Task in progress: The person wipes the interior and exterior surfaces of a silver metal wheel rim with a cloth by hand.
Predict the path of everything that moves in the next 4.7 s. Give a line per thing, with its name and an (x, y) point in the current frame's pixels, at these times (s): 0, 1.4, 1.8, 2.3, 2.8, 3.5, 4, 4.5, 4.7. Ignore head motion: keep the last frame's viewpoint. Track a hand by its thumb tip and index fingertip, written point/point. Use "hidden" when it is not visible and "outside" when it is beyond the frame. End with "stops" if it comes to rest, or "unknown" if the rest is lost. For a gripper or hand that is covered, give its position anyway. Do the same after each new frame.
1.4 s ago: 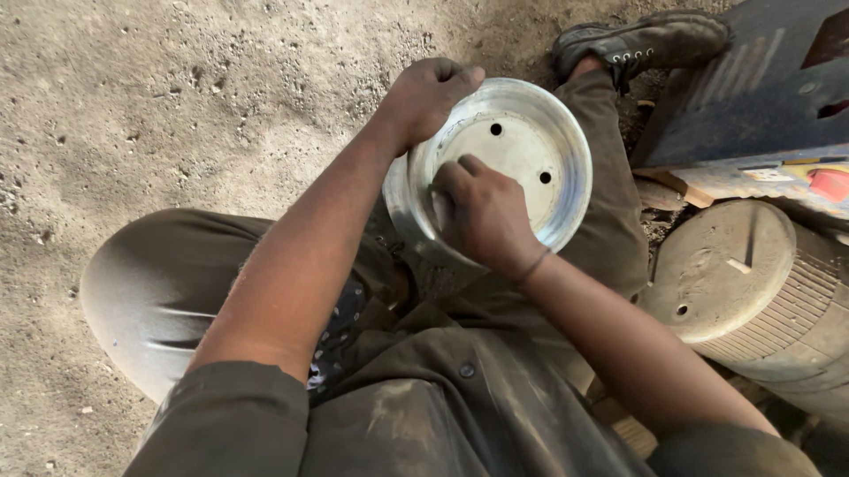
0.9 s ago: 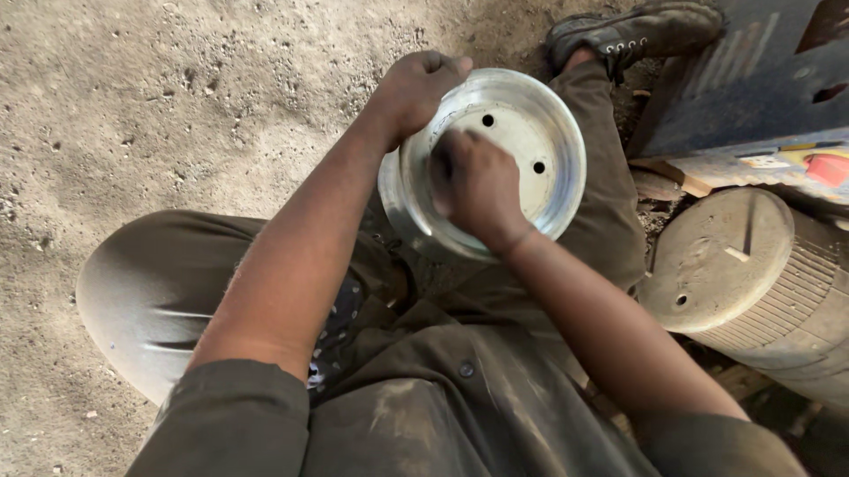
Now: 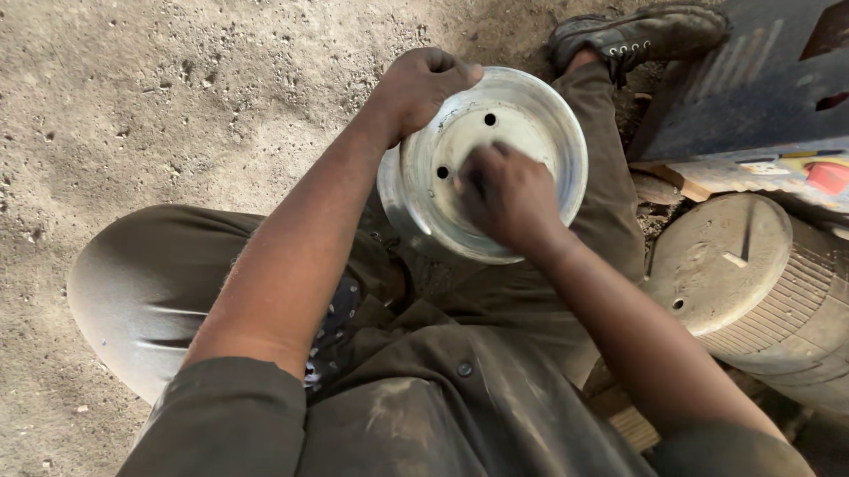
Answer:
silver metal wheel rim: (486, 164) (478, 166) (471, 171) (502, 150) (520, 157) (533, 151) stops
dark patterned cloth: (332, 331) (332, 331) (332, 331) (361, 322) (604, 123) (512, 178) (505, 205) (523, 97) (513, 105)
small dark abrasive pad: (472, 178) (457, 195) (495, 123) (614, 157) (600, 151) (578, 156) (580, 159) (595, 158) (603, 162)
left hand: (478, 73)/(465, 86) (463, 58)/(450, 73) (447, 83)/(409, 59) (305, 343)/(301, 314) (522, 147)/(530, 137) (488, 187)/(465, 192) (469, 146)/(456, 144) (485, 108)/(466, 113) (531, 176)/(518, 156)
right hand: (456, 178)/(469, 171) (447, 178)/(456, 171) (483, 128)/(493, 119) (606, 135)/(602, 136) (595, 144)/(597, 140) (566, 153)/(588, 144) (568, 155)/(587, 148) (592, 154)/(599, 148) (606, 156)/(604, 152)

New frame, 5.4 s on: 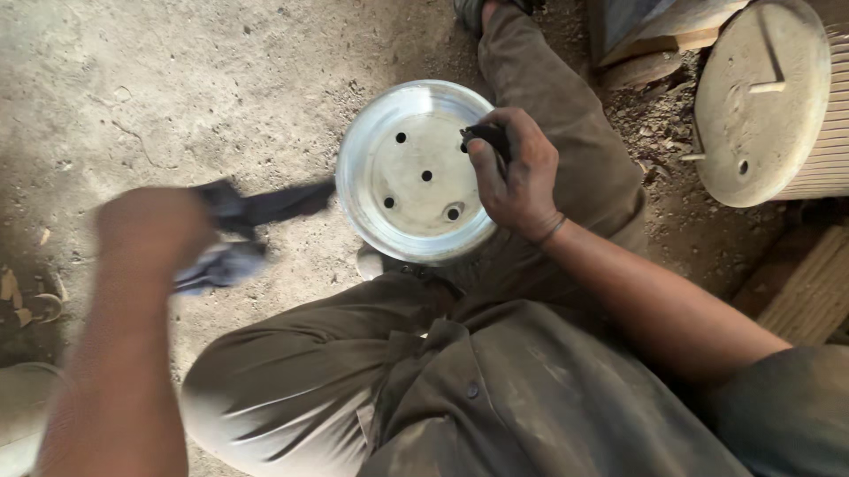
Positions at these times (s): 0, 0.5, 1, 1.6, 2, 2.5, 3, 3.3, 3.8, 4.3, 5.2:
silver metal wheel rim: (423, 174) (433, 177) (435, 172) (441, 181) (433, 193) (450, 190) (454, 185) (455, 184) (463, 182) (464, 178) (471, 181)
dark patterned cloth: (239, 228) (315, 253) (345, 395) (269, 456) stops
small dark abrasive pad: (487, 138) (458, 172) (420, 182) (469, 84) (502, 127) (437, 156) (392, 166) (389, 158) (360, 166) (359, 180) (369, 217)
left hand: (208, 242)/(193, 242) (275, 231)/(284, 218) (297, 458)/(288, 436) (390, 195)/(354, 177) (388, 169)/(377, 132) (362, 138)/(392, 130) (362, 142)/(391, 127) (368, 143)/(393, 136) (378, 145)/(400, 148) (389, 151)/(403, 152) (388, 147)/(408, 154)
right hand: (476, 141)/(486, 124) (444, 183)/(446, 167) (405, 195)/(405, 178) (459, 101)/(455, 58) (494, 136)/(501, 106) (438, 171)/(438, 140) (387, 183)/(380, 172) (381, 165)/(377, 151) (354, 168)/(345, 158) (351, 191)/(341, 179) (364, 210)/(360, 202)

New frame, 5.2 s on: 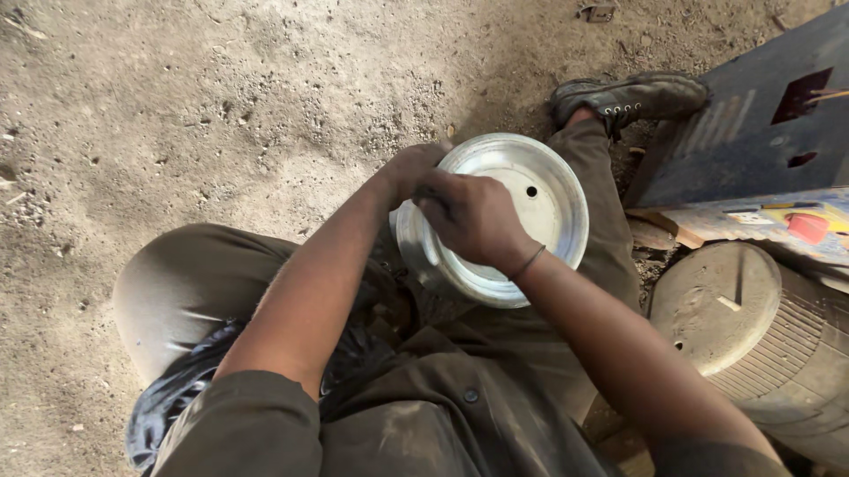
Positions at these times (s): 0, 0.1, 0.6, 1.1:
small dark abrasive pad: (432, 199) (463, 154) (463, 168) (469, 169)
right hand: (435, 190)/(432, 180) (448, 166)/(446, 156) (462, 175)/(465, 147) (460, 169)/(465, 158)

